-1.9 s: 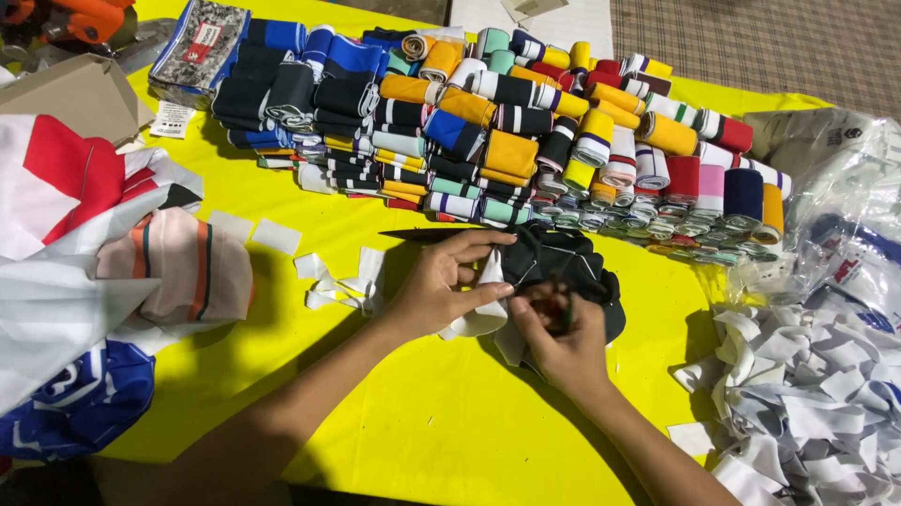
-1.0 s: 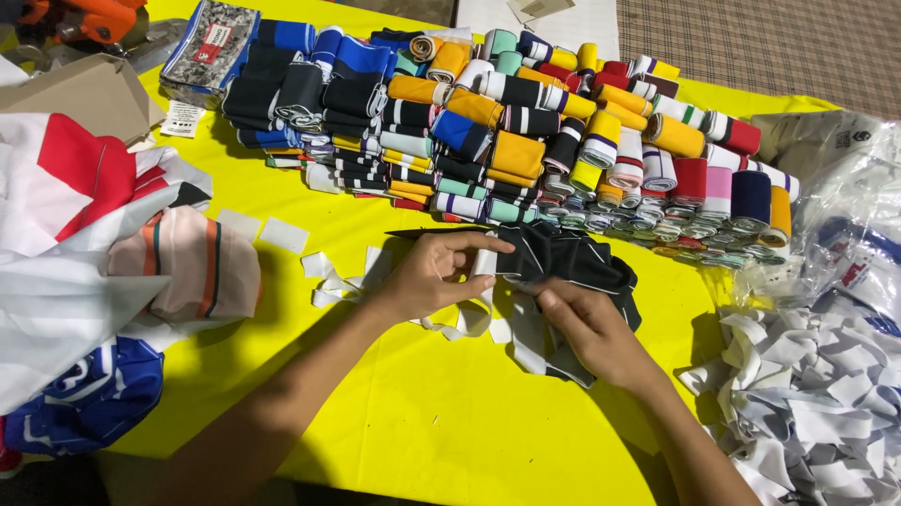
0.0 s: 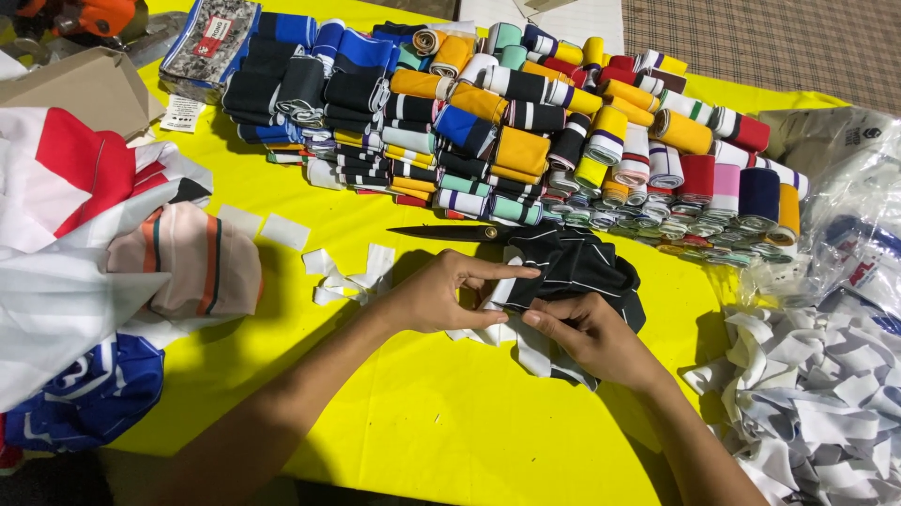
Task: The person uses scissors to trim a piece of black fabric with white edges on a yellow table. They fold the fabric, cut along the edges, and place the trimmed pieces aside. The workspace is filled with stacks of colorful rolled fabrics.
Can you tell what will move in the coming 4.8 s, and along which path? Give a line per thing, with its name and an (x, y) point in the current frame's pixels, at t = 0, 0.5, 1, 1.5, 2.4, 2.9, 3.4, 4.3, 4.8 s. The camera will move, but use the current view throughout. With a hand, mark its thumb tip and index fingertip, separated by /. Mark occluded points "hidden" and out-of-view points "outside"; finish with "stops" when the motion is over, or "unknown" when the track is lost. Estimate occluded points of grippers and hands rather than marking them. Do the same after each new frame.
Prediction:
left hand: (491, 323)/(527, 275) (494, 325)/(529, 278) (497, 328)/(532, 278) (496, 329)/(531, 276) (499, 326)/(536, 270) (502, 327)/(536, 271) (503, 326)/(536, 262) (502, 322)/(532, 254) (502, 323)/(531, 251)

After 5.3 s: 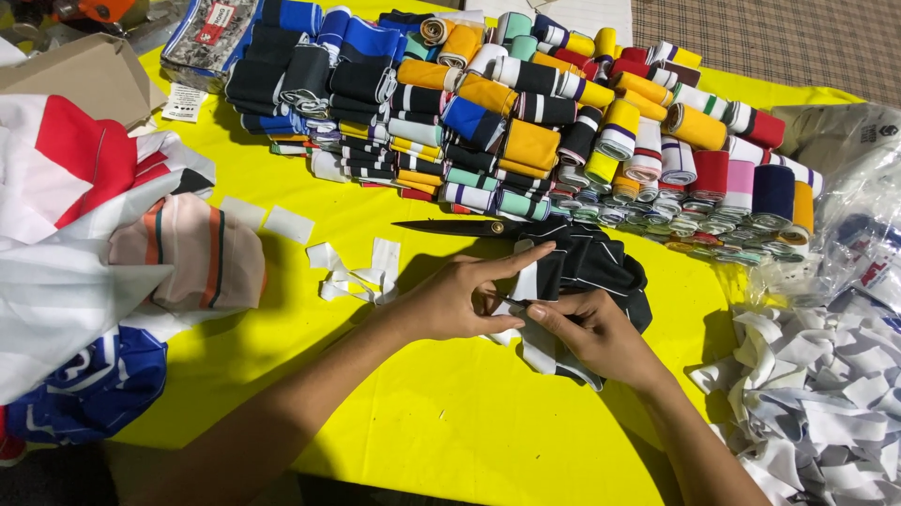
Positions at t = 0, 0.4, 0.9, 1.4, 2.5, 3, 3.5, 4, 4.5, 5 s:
black pinstriped fabric with white edges: (577, 274) (574, 273) (527, 262) (524, 253) (531, 260) (527, 261) (516, 251) stops
red and green thread snips: (527, 304) (533, 291) (579, 288) (623, 286) (618, 303) (584, 306) (551, 308) stops
left hand: (508, 323)/(541, 248) (505, 298)/(537, 224) (421, 199)/(439, 195) (535, 352)/(547, 329) (540, 348)/(533, 311) (525, 300)/(556, 279) (514, 303)/(534, 241) (518, 324)/(542, 268) stops
right hand: (531, 318)/(513, 316) (538, 304)/(515, 296) (590, 281)/(576, 276) (604, 266)/(597, 289) (570, 298)/(589, 316) (636, 266)/(620, 275) (566, 313)/(540, 305) (554, 310)/(540, 331) (549, 309)/(536, 328) (549, 316)/(534, 315)

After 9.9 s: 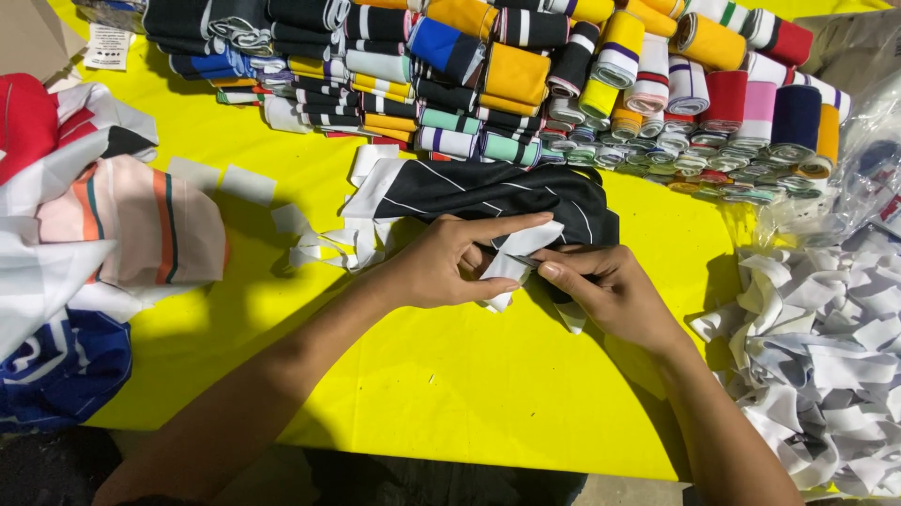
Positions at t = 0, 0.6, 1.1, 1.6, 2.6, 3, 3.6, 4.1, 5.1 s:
black pinstriped fabric with white edges: (504, 201) (504, 200) (504, 199) (509, 198) (504, 228) stops
red and green thread snips: (531, 261) (529, 260) (528, 260) (571, 226) (573, 272) stops
bunch of white fabric scraps: (328, 242) (328, 242) (328, 242) (328, 242) (289, 238) (308, 233) (336, 259) (462, 330) (532, 341)
left hand: (505, 289)/(538, 223) (506, 288)/(539, 222) (506, 290)/(536, 215) (492, 235)/(507, 192) (271, 252)/(268, 240) (307, 251)/(307, 241) (325, 267)/(338, 254) (465, 360)/(456, 279) (498, 348)/(517, 319)
right hand: (545, 270)/(524, 258) (546, 269)/(525, 261) (537, 269)/(516, 263) (542, 251)/(557, 199) (313, 277)/(314, 243) (333, 223)/(306, 196) (354, 270)/(332, 249) (497, 338)/(483, 300) (558, 346)/(546, 311)

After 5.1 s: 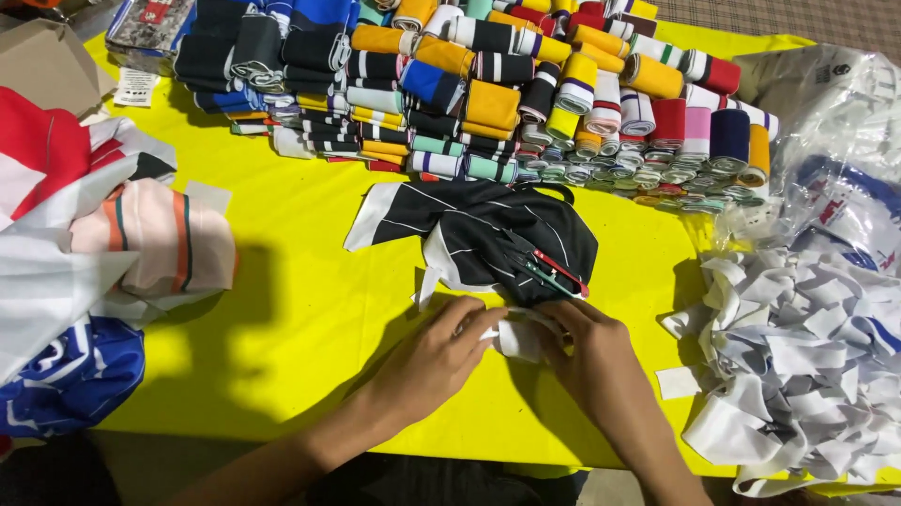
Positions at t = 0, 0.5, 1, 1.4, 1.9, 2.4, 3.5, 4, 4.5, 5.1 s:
bunch of white fabric scraps: (518, 337) (469, 339) (495, 336) (486, 330) (498, 338) (489, 315) (569, 326) (876, 379) (852, 370) hidden
left hand: (487, 342)/(502, 313) (477, 350)/(458, 273) (498, 390)/(497, 302) (479, 357)/(483, 341) (483, 359)/(491, 347) (487, 334)/(504, 281) (563, 326)/(590, 303) (835, 367)/(869, 329) (788, 354)/(852, 322) (493, 234)/(490, 228)
right hand: (542, 342)/(530, 309) (513, 367)/(485, 323) (533, 337)/(529, 317) (541, 334)/(538, 320) (520, 366)/(512, 331) (507, 322)/(504, 302) (575, 348)/(575, 305) (845, 384)/outside (877, 375)/(881, 343) (543, 250)/(566, 232)

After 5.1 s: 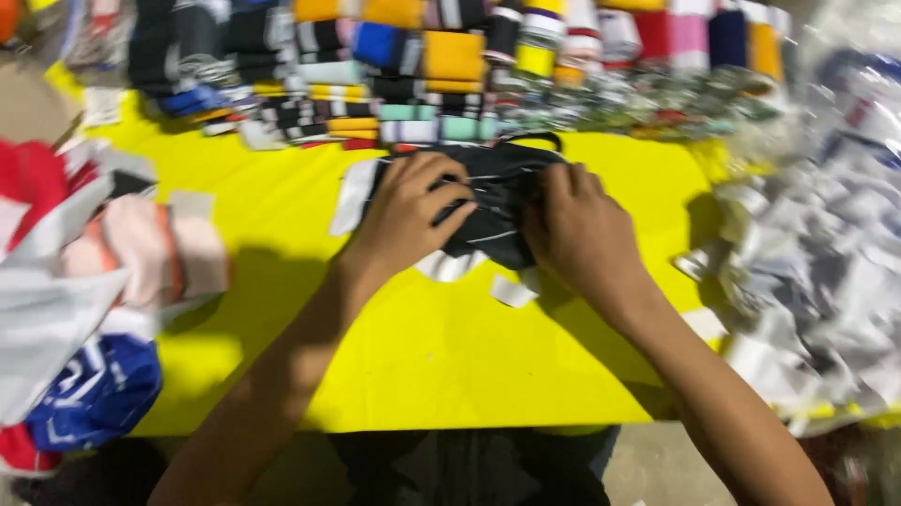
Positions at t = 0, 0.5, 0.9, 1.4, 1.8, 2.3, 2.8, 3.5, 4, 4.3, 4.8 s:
black pinstriped fabric with white edges: (472, 204) (443, 205) (445, 198) (385, 167) (352, 164) stops
red and green thread snips: (533, 227) (528, 220) (581, 190) (533, 217) (543, 198) (538, 205) (579, 187) (541, 217) (545, 204) (560, 209) (558, 203)
long white fabric strip: (515, 290) (515, 290) (515, 290) (515, 290) (515, 290) (515, 290) (518, 254) (476, 234) (497, 244) (508, 222) (516, 216)
left hand: (471, 205)/(467, 199) (444, 191)/(444, 187) (464, 220)/(464, 213) (314, 158)/(336, 154) (451, 235)/(463, 219) (481, 250)/(481, 245) (500, 288)/(506, 279) (454, 230)/(474, 223) (487, 276)/(491, 254) (491, 240)/(495, 234) (492, 252)/(493, 216)
right hand: (528, 214)/(551, 191) (524, 247)/(527, 215) (558, 194)/(576, 185) (503, 232)/(523, 205) (532, 217)/(548, 202) (514, 228)/(525, 183) (559, 192)/(560, 181) (517, 236)/(521, 235) (526, 239)/(533, 193) (525, 229)/(530, 200) (529, 219)/(535, 222)

